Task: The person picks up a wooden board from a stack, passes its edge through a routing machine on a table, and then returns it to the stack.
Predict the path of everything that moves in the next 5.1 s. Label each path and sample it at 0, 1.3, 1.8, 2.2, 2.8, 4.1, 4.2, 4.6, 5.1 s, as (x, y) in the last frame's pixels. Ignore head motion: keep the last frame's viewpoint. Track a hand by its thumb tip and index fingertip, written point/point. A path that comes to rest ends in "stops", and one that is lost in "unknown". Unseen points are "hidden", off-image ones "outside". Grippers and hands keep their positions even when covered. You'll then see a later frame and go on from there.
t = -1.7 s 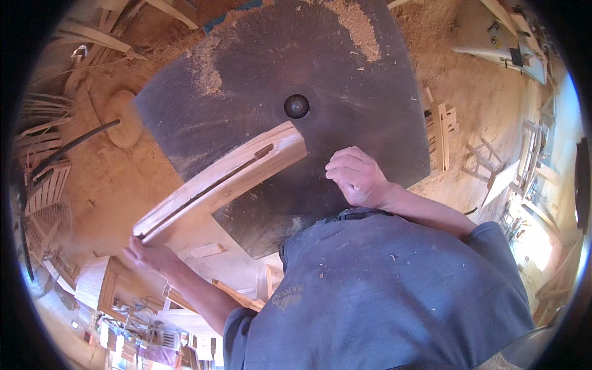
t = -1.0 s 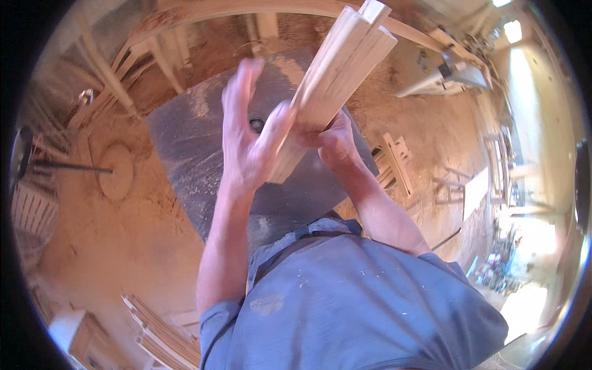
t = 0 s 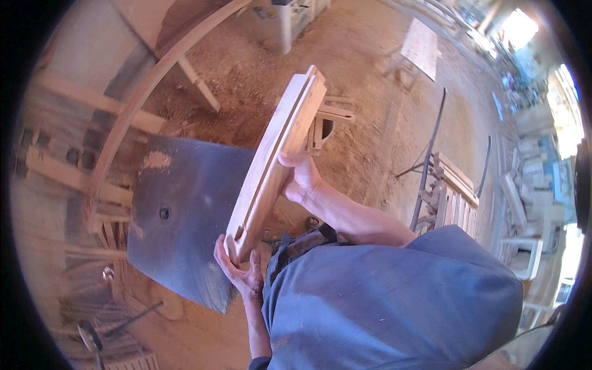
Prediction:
grooved wooden board with tenon: (275, 162) (251, 192) (286, 198) (348, 203) (418, 216) (485, 192) (487, 187) (481, 191) (481, 192)
left hand: (253, 251)/(216, 242) (226, 243)/(201, 214) (256, 239)/(227, 204) (352, 218)/(341, 197) (419, 216)/(422, 208) (360, 140)/(358, 141) (365, 145)/(363, 145) (415, 135)/(409, 133) (402, 134)/(394, 131)
right hand: (277, 154)/(265, 149) (288, 166)/(270, 154) (322, 168)/(317, 170) (370, 188)/(357, 192) (432, 192)/(423, 188) (481, 192)/(489, 191) (484, 195)/(491, 189) (481, 203)/(486, 195) (481, 188)/(480, 191)

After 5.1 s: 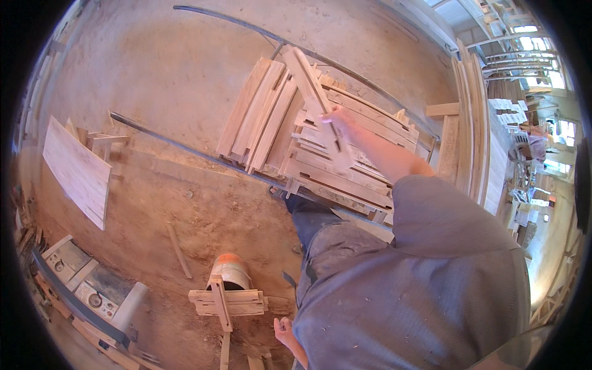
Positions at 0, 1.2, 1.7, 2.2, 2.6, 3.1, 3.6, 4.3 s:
grooved wooden board with tenon: (317, 106) (278, 110) (279, 114) (281, 122) (276, 120) (282, 118) stops
left hand: (286, 321)/(279, 318) (277, 321)/(276, 319) (280, 322)/(279, 320) (285, 325)/(285, 324) (286, 324)/(287, 324) (289, 324)/(283, 321) (290, 317)/(279, 316) (298, 311)/(286, 309)
right hand: (315, 118)/(318, 113) (271, 114)/(266, 110) (275, 121)/(269, 117) (280, 126)/(275, 122) (277, 126)/(271, 123) (281, 124)/(268, 117) (285, 132)/(259, 124) (276, 126)/(259, 128)

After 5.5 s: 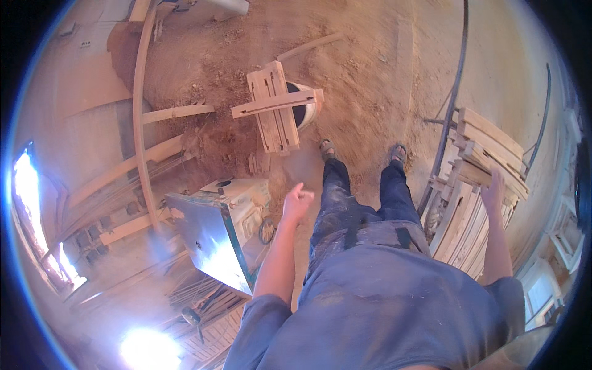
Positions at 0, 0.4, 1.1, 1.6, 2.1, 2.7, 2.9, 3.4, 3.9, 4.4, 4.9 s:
grooved wooden board with tenon: (277, 103) (277, 103) (276, 147) (258, 242) (227, 260) (216, 252) (216, 247) stops
left hand: (310, 194)/(300, 183) (264, 107)/(268, 116) (265, 157)/(265, 150) (264, 265)/(263, 253) (221, 289)/(215, 286) (200, 270)/(197, 268) (198, 258)/(197, 256) (196, 256)/(196, 257) (200, 259)/(198, 259) (199, 262)/(195, 260) (198, 256)/(197, 255)
right hand: (486, 186)/(492, 166) (406, 277)/(417, 266) (325, 217)/(325, 191) (279, 274)/(254, 261) (231, 276)/(221, 273) (224, 262)/(209, 256) (222, 259)/(208, 253) (220, 259)/(207, 251) (221, 261)/(208, 254) (216, 264)/(207, 250) (222, 261)/(212, 250)

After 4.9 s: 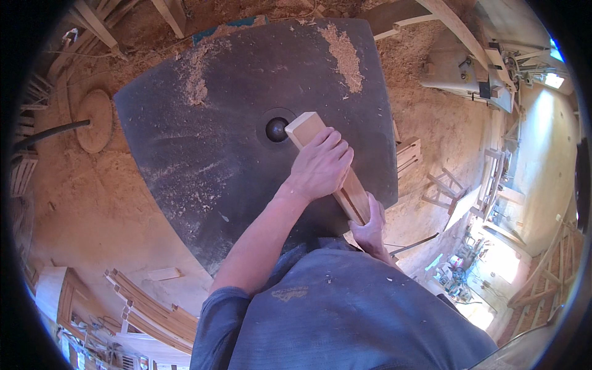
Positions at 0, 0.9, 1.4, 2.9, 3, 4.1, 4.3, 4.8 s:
grooved wooden board with tenon: (333, 170) (334, 186) (335, 169) (339, 168) (339, 167) (331, 185) (340, 177) (334, 168)
left hand: (347, 162)/(346, 155) (350, 187)/(356, 176) (358, 165)/(353, 163) (356, 162)/(352, 159) (355, 161)/(351, 159) (351, 176)/(353, 169) (363, 176)/(363, 168) (353, 164)/(348, 161)
right hand: (351, 221)/(367, 193) (365, 232)/(370, 198) (359, 214)/(372, 187) (361, 217)/(376, 191) (360, 216)/(375, 192) (362, 229)/(368, 200) (372, 225)/(380, 194) (363, 221)/(374, 197)

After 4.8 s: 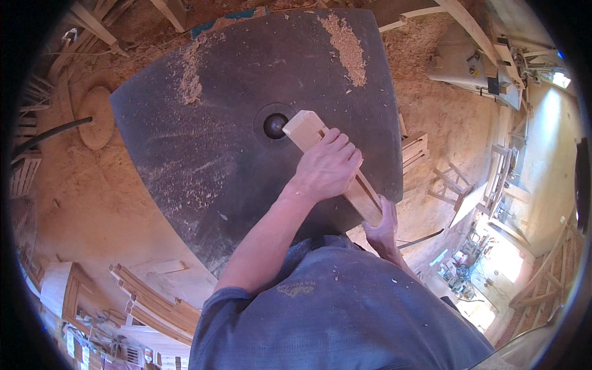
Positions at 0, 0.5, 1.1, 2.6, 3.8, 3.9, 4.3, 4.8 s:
grooved wooden board with tenon: (338, 166) (327, 184) (363, 181) (179, 154) (355, 177) (354, 173) (350, 158) (346, 153)
left hand: (356, 163)/(351, 161) (336, 176)/(339, 165) (305, 136)/(286, 115) (90, 190)/(89, 194) (306, 126)/(295, 115) (304, 123)/(290, 110) (284, 111)/(267, 96) (272, 111)/(255, 94)
right hand: (366, 220)/(379, 196) (366, 225)/(376, 198) (393, 224)/(399, 206) (241, 156)/(227, 140) (386, 225)/(398, 206) (386, 221)/(398, 202) (390, 204)/(401, 185) (391, 198)/(401, 179)

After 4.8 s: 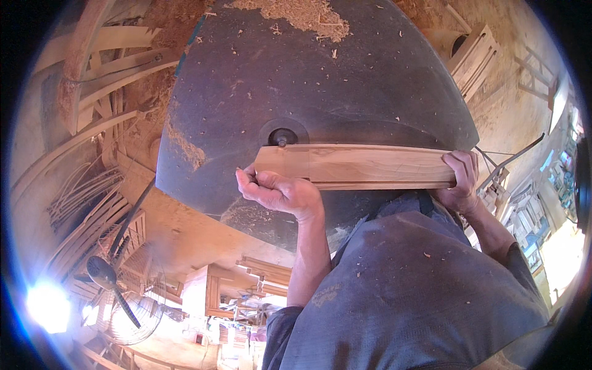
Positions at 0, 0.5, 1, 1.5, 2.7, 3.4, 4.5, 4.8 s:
grooved wooden board with tenon: (354, 167) (360, 170) (349, 172) (333, 169) (313, 164) (293, 161) (266, 175) (261, 178)
left hand: (259, 175)/(239, 169) (259, 178)/(238, 172) (249, 168)/(224, 182) (241, 163)/(216, 179) (215, 167)/(194, 183) (189, 172)/(172, 188) (172, 199)/(167, 217) (173, 208)/(168, 222)
right hand: (442, 176)/(447, 157) (448, 176)/(450, 155) (438, 178)/(437, 155) (431, 178)/(423, 159) (405, 166)/(393, 161) (367, 168)/(353, 160) (305, 177)/(291, 174) (293, 185)/(286, 180)

